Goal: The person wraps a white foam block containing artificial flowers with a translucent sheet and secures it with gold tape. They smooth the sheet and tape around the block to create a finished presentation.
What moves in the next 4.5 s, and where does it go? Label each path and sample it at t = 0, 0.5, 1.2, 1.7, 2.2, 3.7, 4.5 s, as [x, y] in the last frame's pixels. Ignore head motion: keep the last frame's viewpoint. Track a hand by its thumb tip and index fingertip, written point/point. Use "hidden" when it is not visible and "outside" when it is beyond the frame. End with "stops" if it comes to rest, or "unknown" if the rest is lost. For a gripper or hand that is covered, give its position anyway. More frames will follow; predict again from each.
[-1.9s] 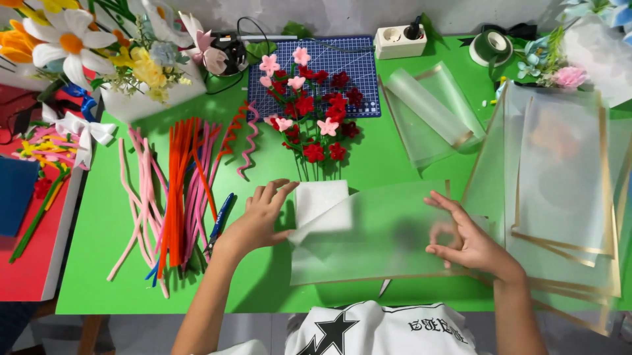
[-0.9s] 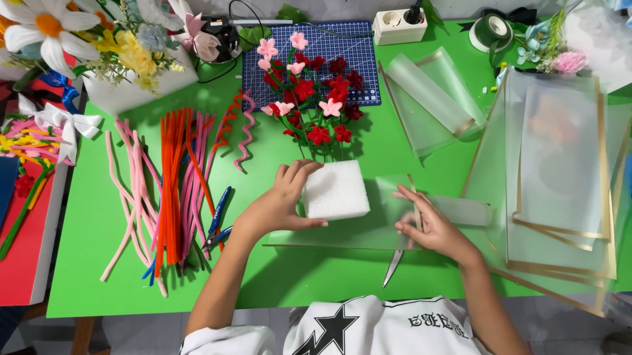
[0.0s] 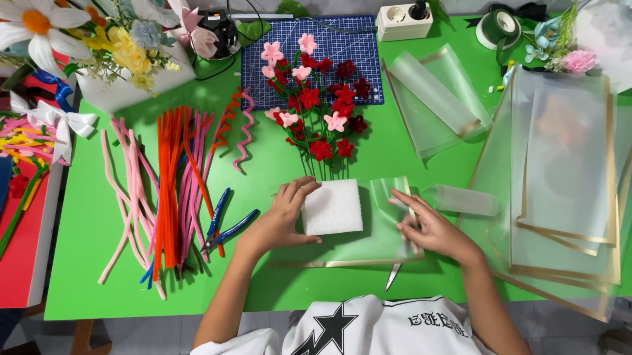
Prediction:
translucent gold-edged wrapping sheet: [344, 235] [342, 238] [332, 239] [324, 240] [325, 243] [330, 242] [331, 243]
right hand: [401, 227]/[392, 191] [392, 232]/[384, 198] [375, 210]/[364, 193] [361, 199]/[349, 180] [364, 193]/[352, 178] [364, 195]/[364, 196] [371, 198]/[364, 184]

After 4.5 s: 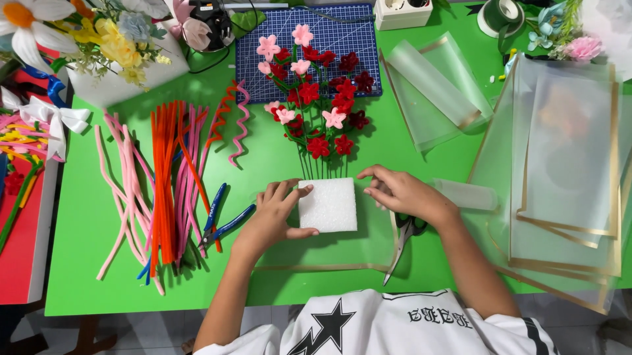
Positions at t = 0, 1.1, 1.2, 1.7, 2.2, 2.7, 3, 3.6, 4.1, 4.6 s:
translucent gold-edged wrapping sheet: [329, 238] [329, 238] [328, 237] [320, 239] [314, 240] [311, 240] [313, 240] [313, 240] [308, 243] [304, 241]
blue-handled wire cutters: [217, 225] [217, 225] [217, 225] [217, 225] [217, 225] [217, 225] [217, 225] [217, 225] [217, 225] [213, 211]
left hand: [316, 233]/[310, 190] [314, 233]/[310, 189] [313, 234]/[309, 190] [312, 235]/[308, 193] [313, 235]/[309, 192] [313, 234]/[308, 192] [313, 232]/[312, 194] [316, 235]/[321, 198] [316, 231]/[317, 204] [234, 223]/[240, 205]
right hand: [369, 192]/[361, 178] [379, 188]/[370, 177] [377, 189]/[369, 177] [344, 187]/[335, 174] [340, 185]/[328, 167] [326, 202]/[320, 185] [326, 201]/[329, 188] [326, 202]/[329, 188] [340, 215]/[318, 188] [350, 212]/[321, 206]

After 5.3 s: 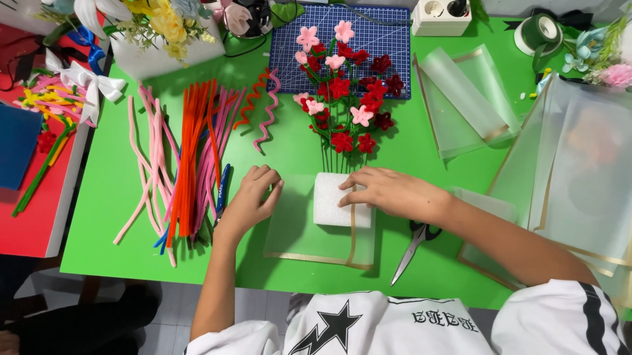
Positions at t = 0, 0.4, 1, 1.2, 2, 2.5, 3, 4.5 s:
translucent gold-edged wrapping sheet: [322, 228] [337, 230] [341, 231] stops
left hand: [282, 185]/[276, 191] [303, 182]/[300, 198] [335, 185]/[329, 195] [337, 190]/[331, 194] [337, 210]/[342, 191] [338, 211]/[341, 191] [338, 228]/[341, 191] [332, 205]/[332, 198]
right hand: [370, 206]/[349, 204] [370, 205]/[352, 205] [368, 206]/[352, 205] [367, 206]/[352, 204] [358, 190]/[359, 188] [361, 188]/[359, 190] [365, 191]/[362, 195] [354, 186]/[353, 182]

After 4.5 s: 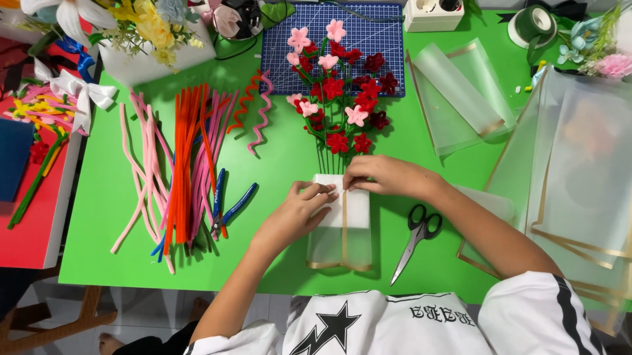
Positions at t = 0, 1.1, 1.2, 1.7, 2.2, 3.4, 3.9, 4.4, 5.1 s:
left hand: [329, 208]/[329, 201] [332, 209]/[334, 201] [332, 210]/[333, 201] [333, 211]/[337, 205] [326, 241]/[337, 227] [331, 214]/[334, 203] [340, 224]/[351, 204] [338, 220]/[346, 201] [331, 216]/[346, 196]

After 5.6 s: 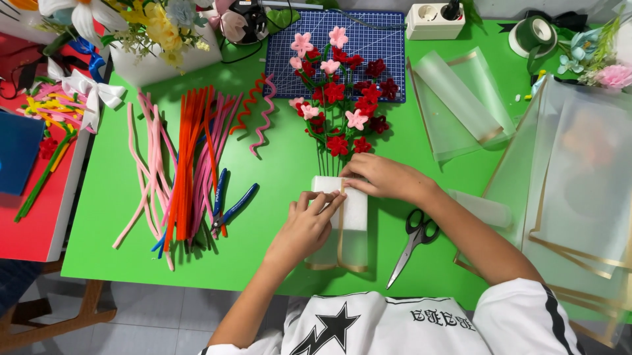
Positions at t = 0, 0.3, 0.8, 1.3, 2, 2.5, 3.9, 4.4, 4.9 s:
right hand: [345, 185]/[347, 179] [342, 183]/[348, 178] [394, 192]/[392, 189] outside outside outside outside outside outside

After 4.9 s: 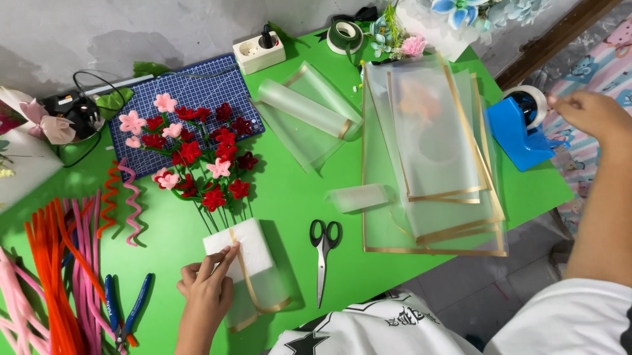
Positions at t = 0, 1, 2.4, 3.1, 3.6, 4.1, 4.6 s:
strip of clear tape: [546, 106] [557, 124] [557, 156] [544, 167] [500, 159] [233, 248] [221, 241]
right hand: [546, 98]/[562, 104] [564, 126]/[565, 127] [561, 166]/[555, 163] [553, 172]/[550, 168] [502, 160]/[500, 155] [237, 245]/[245, 242] [228, 239]/[229, 237]

